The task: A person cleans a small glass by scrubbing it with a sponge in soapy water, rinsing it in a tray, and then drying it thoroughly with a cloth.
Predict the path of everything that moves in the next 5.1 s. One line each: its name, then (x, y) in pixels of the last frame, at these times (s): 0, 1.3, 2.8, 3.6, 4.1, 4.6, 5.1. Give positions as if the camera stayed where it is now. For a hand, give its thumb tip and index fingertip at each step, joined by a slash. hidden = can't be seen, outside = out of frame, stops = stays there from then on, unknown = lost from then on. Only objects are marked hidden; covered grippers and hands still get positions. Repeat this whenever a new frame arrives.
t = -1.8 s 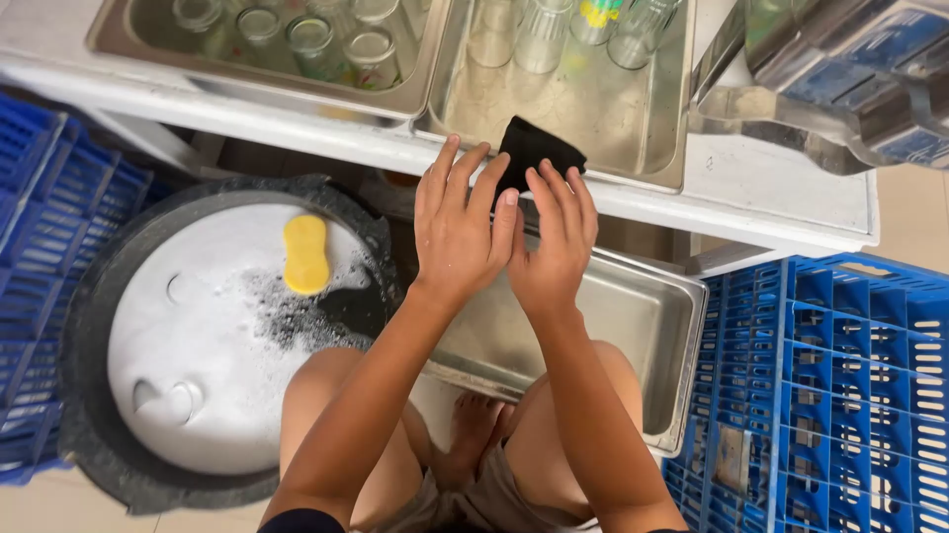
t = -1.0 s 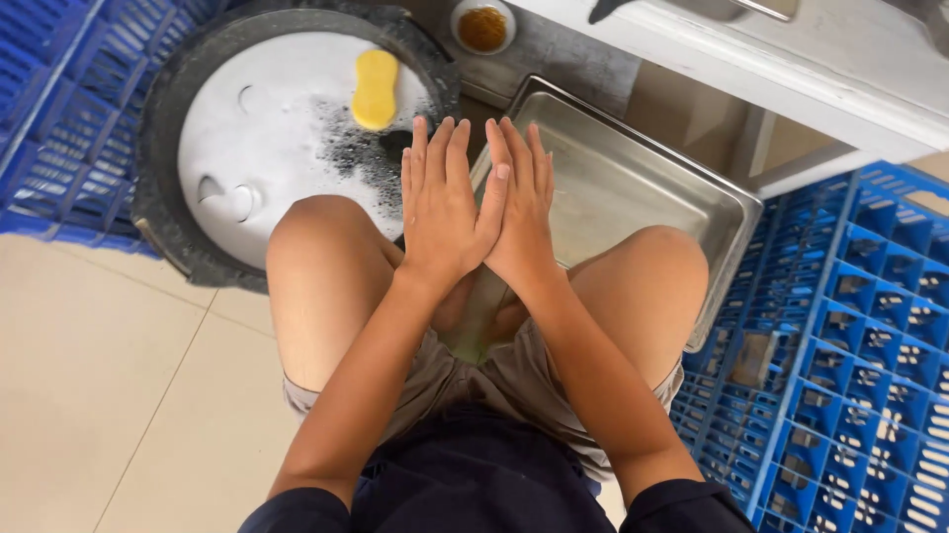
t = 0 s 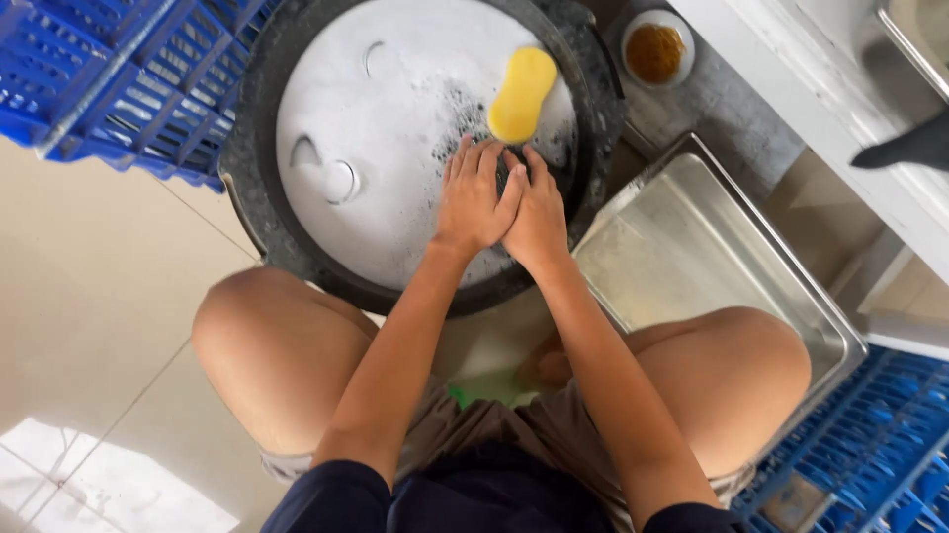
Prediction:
yellow sponge: (522, 95) (511, 160) (476, 188) (512, 169) (504, 171) (527, 182) (507, 210)
small clear glass: hidden hidden (464, 159) (469, 176) (468, 179) (469, 167) (468, 180)
left hand: (522, 171)/(501, 146) (463, 205)/(435, 182) (443, 141)/(483, 154) (447, 144)/(483, 161) (460, 145)/(491, 160) (458, 147)/(481, 156) (474, 152)/(461, 152)
right hand: (489, 193)/(507, 152) (499, 190)/(514, 144) (474, 208)/(466, 182) (509, 188)/(510, 161) (506, 190)/(502, 163) (529, 180)/(526, 156) (510, 200)/(501, 183)

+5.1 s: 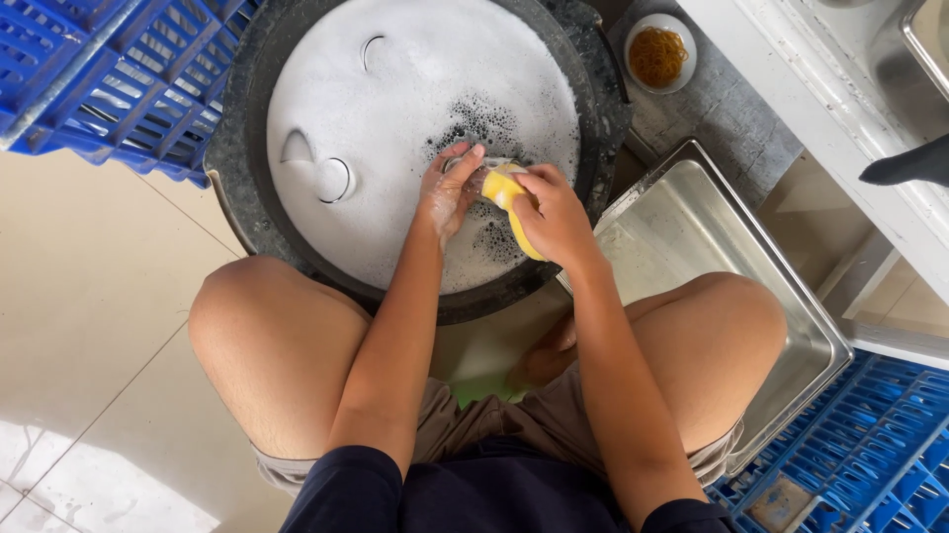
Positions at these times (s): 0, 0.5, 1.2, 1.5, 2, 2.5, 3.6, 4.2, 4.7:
yellow sponge: (513, 207) (482, 202) (474, 171) (472, 166) (461, 159) (468, 157) (477, 164) (472, 152) (533, 183)
small clear glass: (474, 175) (457, 164) (461, 155) (461, 151) (453, 149) (452, 145) (470, 152) (465, 145) (443, 135)
left hand: (483, 146)/(467, 145) (463, 134)/(482, 154) (473, 140)/(478, 142) (469, 131)/(474, 137) (463, 131)/(466, 132) (453, 114)/(465, 123) (484, 137)/(496, 148) (481, 127)/(481, 134) (395, 118)/(437, 109)
right hand: (520, 197)/(511, 179) (478, 209)/(479, 183) (486, 187)/(501, 182) (502, 169)/(507, 186) (486, 196)/(494, 188) (503, 205)/(508, 155) (503, 181)/(492, 207) (487, 190)/(500, 174) (573, 171)/(551, 166)

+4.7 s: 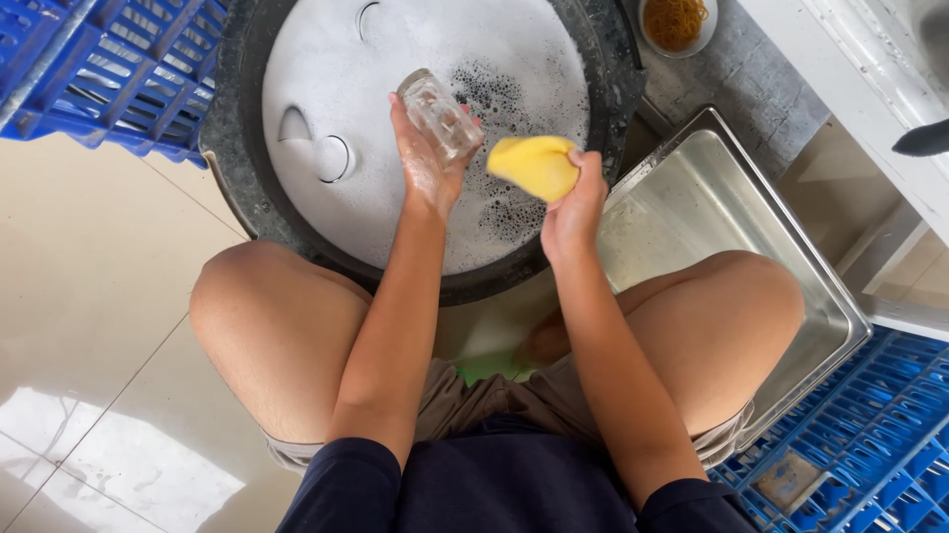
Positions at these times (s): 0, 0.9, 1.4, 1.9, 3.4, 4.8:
yellow sponge: (535, 166) (512, 151) (516, 156) (515, 148) (538, 149) (529, 96)
small clear glass: (440, 117) (483, 138) (486, 146) (494, 145) (475, 164) (458, 174)
left hand: (388, 101)/(434, 89) (468, 103)/(500, 116) (464, 95)/(508, 110) (484, 90)/(483, 110) (473, 106)/(469, 131) (460, 129)/(427, 152)
right hand: (577, 153)/(555, 148) (506, 180)/(503, 131) (524, 177)/(528, 106) (516, 151)/(526, 107) (534, 141)/(539, 123) (527, 162)/(529, 161)

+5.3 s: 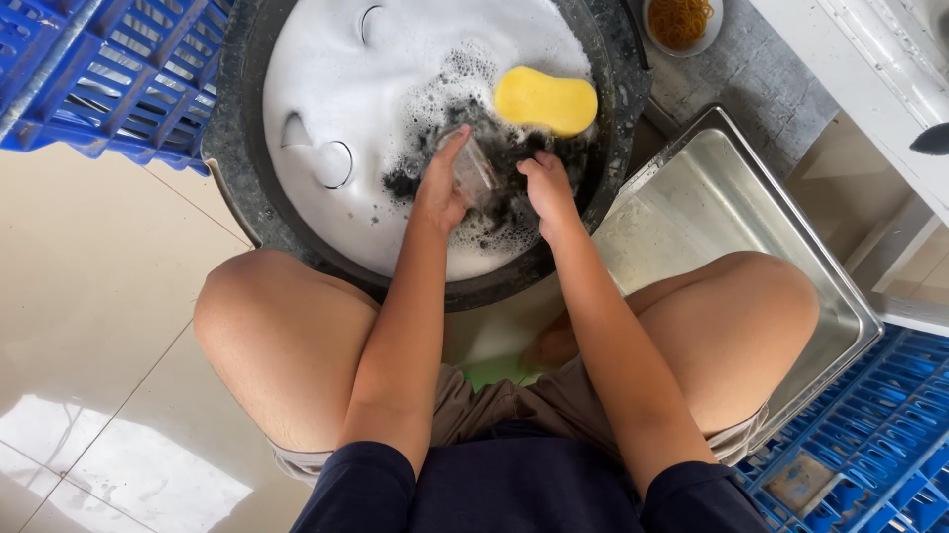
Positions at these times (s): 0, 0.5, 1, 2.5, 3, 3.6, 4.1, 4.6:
small clear glass: (470, 167) (458, 154) (460, 154) (465, 146) (467, 152) (464, 145) (479, 144) (483, 153)
left hand: (482, 109)/(468, 127) (405, 124)/(458, 140) (425, 124)/(460, 131) (427, 114)/(443, 130) (433, 116)/(449, 131) (458, 108)/(444, 132) (495, 104)/(461, 115) (490, 108)/(485, 126)
right hand: (518, 162)/(537, 154) (504, 154)/(501, 136) (496, 157)/(486, 143) (535, 159)/(548, 149) (513, 152)/(512, 139) (485, 164)/(516, 127) (520, 154)/(525, 150) (504, 142)/(494, 138)

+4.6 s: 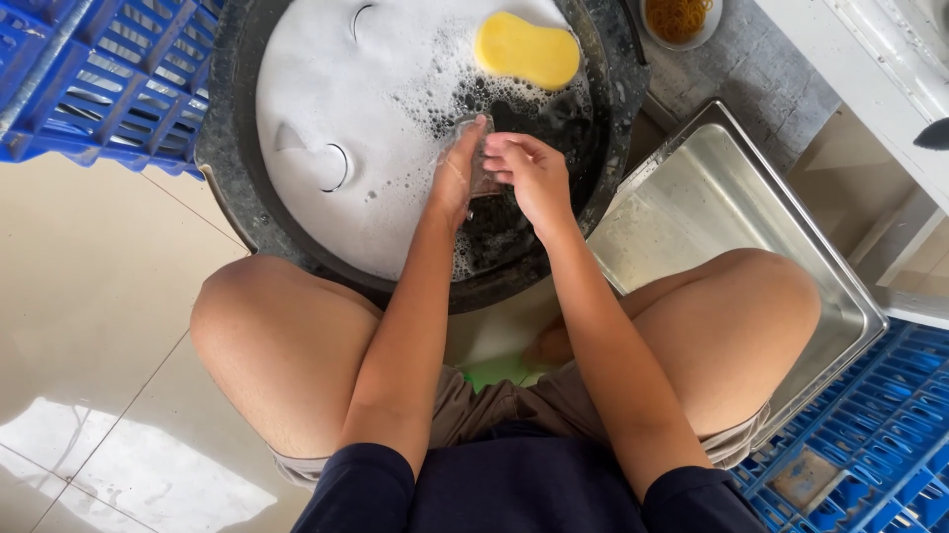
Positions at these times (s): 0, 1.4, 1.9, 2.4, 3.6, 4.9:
small clear glass: (477, 155) (462, 146) (463, 149) (496, 132) (645, 248) (696, 236)
left hand: (483, 110)/(479, 127) (450, 114)/(458, 134) (455, 107)/(467, 143) (457, 115)/(483, 109) (675, 237)/(665, 237) (716, 213)/(696, 225)
right hand: (498, 144)/(488, 140) (524, 162)/(553, 155) (483, 180)/(493, 137) (495, 166)/(519, 129) (668, 253)/(668, 240) (716, 243)/(706, 235)

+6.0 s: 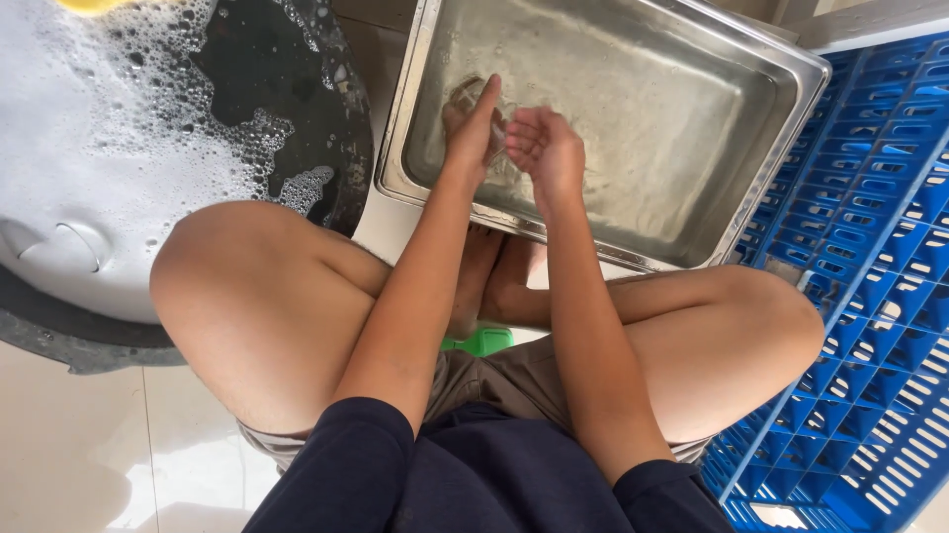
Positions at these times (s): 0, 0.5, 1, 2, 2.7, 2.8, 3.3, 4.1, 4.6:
small clear glass: (480, 116) (484, 108) (485, 113) (489, 131) (503, 122) (506, 124) (501, 121) (507, 119) (512, 117)
left hand: (498, 76)/(483, 87) (493, 69)/(492, 89) (442, 72)/(486, 99) (509, 81)/(516, 87) (520, 79)/(523, 89) (523, 81)/(517, 92) (504, 75)/(510, 86) (501, 73)/(505, 77) (501, 84)/(503, 100)
right hand: (544, 109)/(515, 117) (576, 142)/(557, 135) (559, 135)/(574, 121) (525, 113)/(505, 114) (530, 121)/(512, 114) (536, 124)/(528, 111) (540, 118)/(518, 112) (515, 162)/(496, 128) (511, 149)/(506, 128)

